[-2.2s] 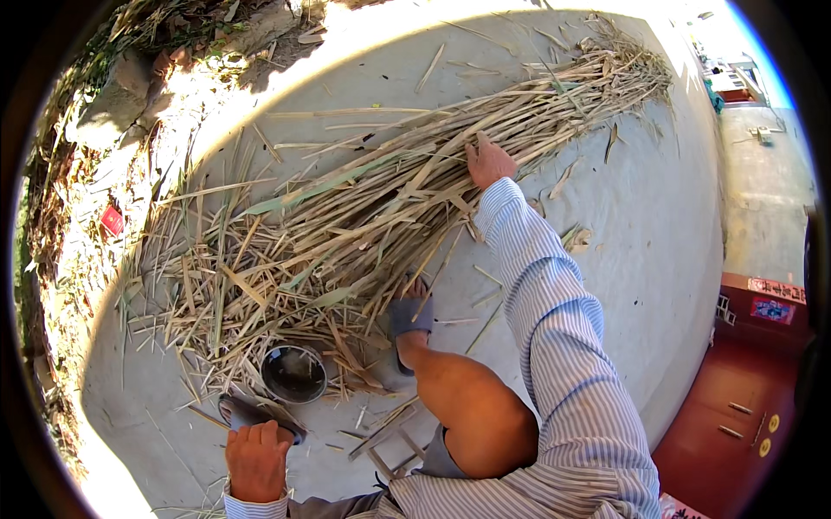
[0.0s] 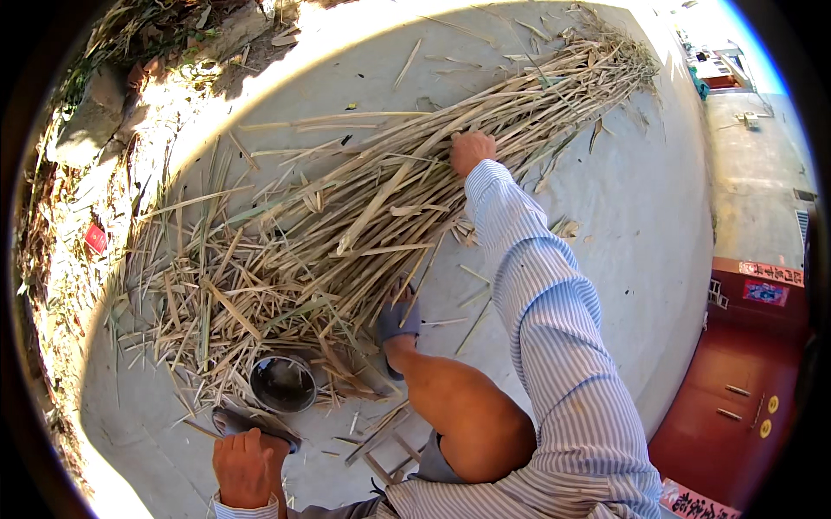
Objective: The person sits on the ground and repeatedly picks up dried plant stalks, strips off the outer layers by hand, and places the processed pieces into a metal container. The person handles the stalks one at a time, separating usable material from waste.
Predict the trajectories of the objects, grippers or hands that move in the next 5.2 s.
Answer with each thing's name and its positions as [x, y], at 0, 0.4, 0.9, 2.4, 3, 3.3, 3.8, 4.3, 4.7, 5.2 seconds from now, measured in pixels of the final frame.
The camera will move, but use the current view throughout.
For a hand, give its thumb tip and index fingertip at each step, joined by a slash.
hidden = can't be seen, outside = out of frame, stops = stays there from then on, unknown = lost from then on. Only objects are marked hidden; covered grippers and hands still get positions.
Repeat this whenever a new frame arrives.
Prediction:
long dried plant stalk: hidden hidden hidden [116, 452] [168, 334] [178, 349] [152, 384] [121, 429] [138, 433] [152, 405]
left hand: [274, 454]/[256, 435] [274, 453]/[256, 434] [274, 452]/[255, 433] [136, 505]/[129, 505] [135, 473]/[125, 473] [130, 498]/[125, 494] [137, 472]/[125, 471] [118, 490]/[113, 490] [119, 512]/[114, 508] [151, 475]/[139, 478]
right hand: [458, 148]/[460, 144] [456, 145]/[458, 128] [455, 146]/[462, 128] [173, 433]/[151, 399] [129, 381]/[157, 360] [142, 354]/[174, 354] [160, 303]/[188, 300] [372, 99]/[372, 123] [421, 97]/[413, 123] [147, 371]/[168, 347]

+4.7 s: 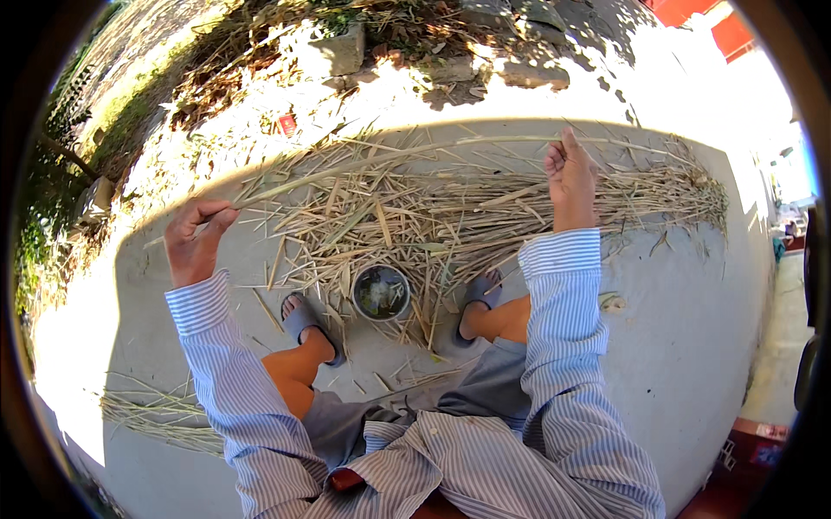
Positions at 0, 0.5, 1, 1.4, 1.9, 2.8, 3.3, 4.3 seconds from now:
long dried plant stalk: [435, 147] [437, 152] [422, 154] [390, 170] [382, 163] [381, 162] [398, 156] [412, 151]
left hand: [228, 210]/[225, 206] [348, 193]/[335, 187] [351, 189]/[341, 191] [362, 193]/[351, 189] [317, 183]/[313, 188] [337, 184]/[326, 174] [344, 177]/[335, 170] [345, 176]/[340, 169]
right hand: [568, 131]/[563, 140] [463, 138]/[454, 148] [470, 132]/[461, 143] [414, 162]/[419, 175] [462, 127]/[456, 136] [449, 133]/[440, 141] [475, 128]/[467, 139] [474, 127]/[468, 142]

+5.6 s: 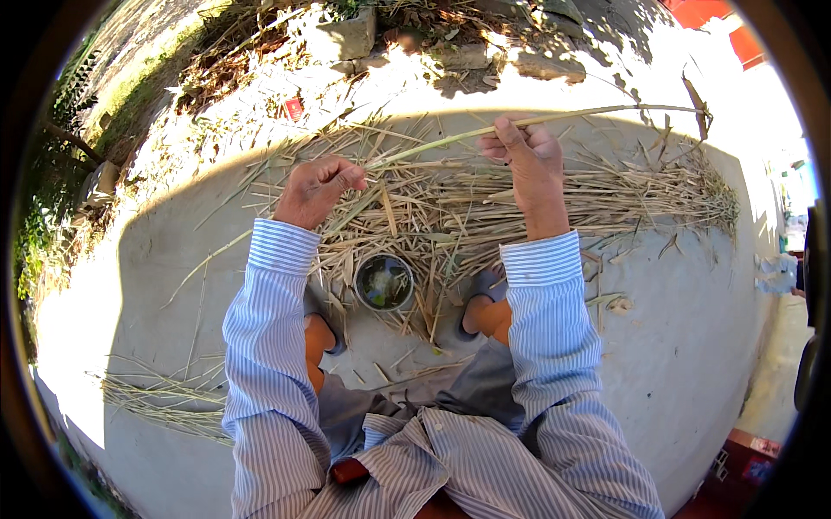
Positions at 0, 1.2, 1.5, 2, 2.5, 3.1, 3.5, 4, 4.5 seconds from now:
long dried plant stalk: [415, 151] [432, 143] [378, 159] [367, 168] [368, 165] [370, 192] [357, 182] [344, 182] [349, 168]
left hand: [352, 171]/[349, 178] [277, 197]/[267, 192] [349, 173]/[340, 163] [369, 161]/[359, 156] [369, 163]/[357, 157] [359, 167]/[355, 171] [295, 160]/[278, 153] [305, 162]/[307, 162] [341, 174]/[335, 169]
right hand: [501, 118]/[494, 123] [514, 113]/[503, 119] [441, 130]/[429, 138] [427, 138]/[421, 143] [439, 129]/[433, 140] [445, 136]/[438, 142] [463, 130]/[455, 133] [465, 125]/[455, 129] [466, 118]/[457, 128]

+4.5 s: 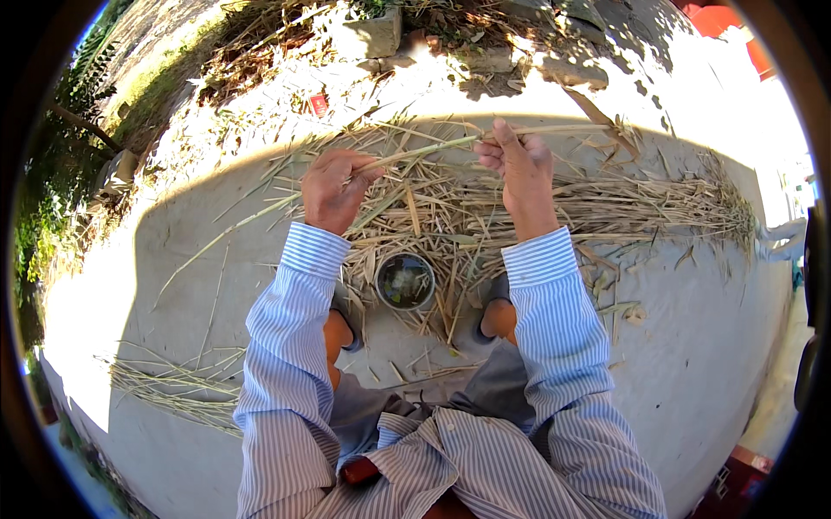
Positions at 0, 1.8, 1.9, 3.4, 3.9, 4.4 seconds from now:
long dried plant stalk: [383, 162] [374, 154] [369, 154] [350, 154] [345, 177] [369, 171]
left hand: [374, 168]/[368, 163] [370, 163]/[360, 158] [355, 164]/[347, 158] [343, 167]/[339, 165] [386, 170]/[379, 154] [366, 142]/[344, 133]
right hand: [501, 120]/[491, 129] [468, 129]/[459, 131] [484, 123]/[474, 124] [471, 155]/[476, 145] [455, 124]/[446, 133] [455, 130]/[448, 146]

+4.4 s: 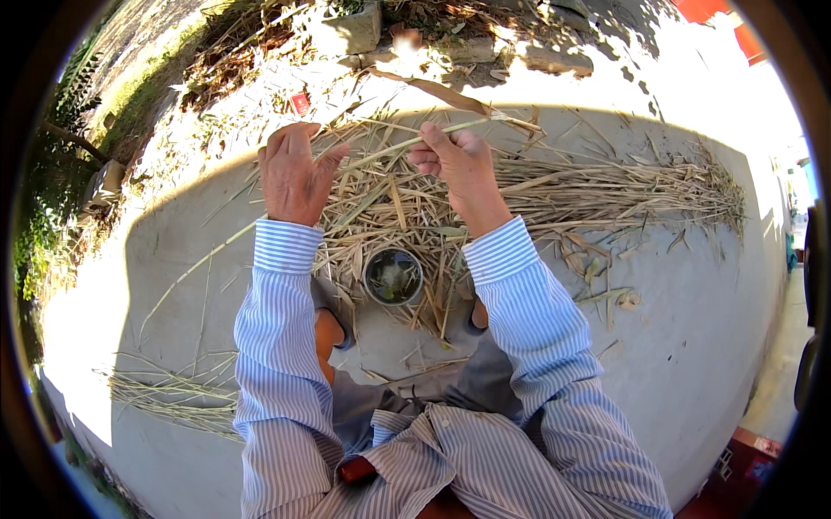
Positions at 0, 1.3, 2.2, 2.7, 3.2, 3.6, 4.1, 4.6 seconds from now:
long dried plant stalk: [344, 169] [342, 163] [341, 168] [342, 175] [319, 161] [334, 181] [358, 170] [346, 169]
left hand: [339, 140]/[317, 133] [335, 172]/[332, 170] [323, 178]/[322, 182] [261, 193]/[260, 200] [239, 175]/[230, 178] [380, 173]/[366, 164] [388, 161]/[382, 157] [342, 148]/[320, 141]
right hand: [430, 123]/[424, 139] [465, 108]/[458, 115] [469, 123]/[459, 130] [496, 113]/[488, 118] [509, 107]/[502, 114] [465, 108]/[468, 109] [440, 133]/[447, 124] [434, 126]/[435, 134]

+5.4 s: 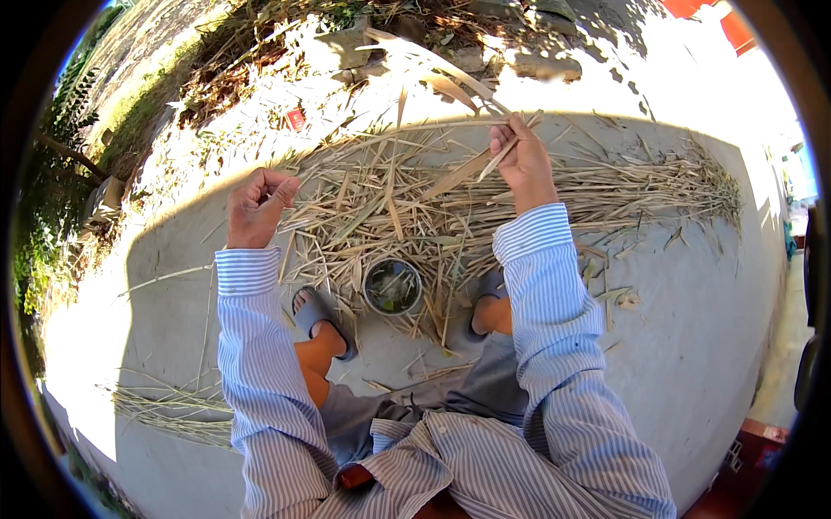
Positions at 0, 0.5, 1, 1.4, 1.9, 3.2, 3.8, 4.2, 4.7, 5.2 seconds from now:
long dried plant stalk: [338, 144] [334, 138] [332, 143] [332, 144] [345, 160] [336, 182] [346, 183] [342, 176] [344, 188] [346, 188]
left hand: [294, 183]/[291, 187] [274, 177]/[269, 186] [297, 174]/[292, 178] [309, 179]/[301, 177] [355, 147]/[342, 147] [347, 176]/[333, 166] [362, 182]/[355, 183] [356, 177]/[345, 182] [385, 174]/[375, 167] [345, 138]/[341, 144]
right hand: [514, 115]/[505, 119] [525, 111]/[508, 115] [448, 168]/[458, 165] [465, 115]/[452, 117] [454, 130]/[444, 138] [465, 117]/[457, 126] [414, 150]/[411, 153] [454, 126]/[445, 128] [464, 122]/[450, 128] [430, 137]/[417, 147]

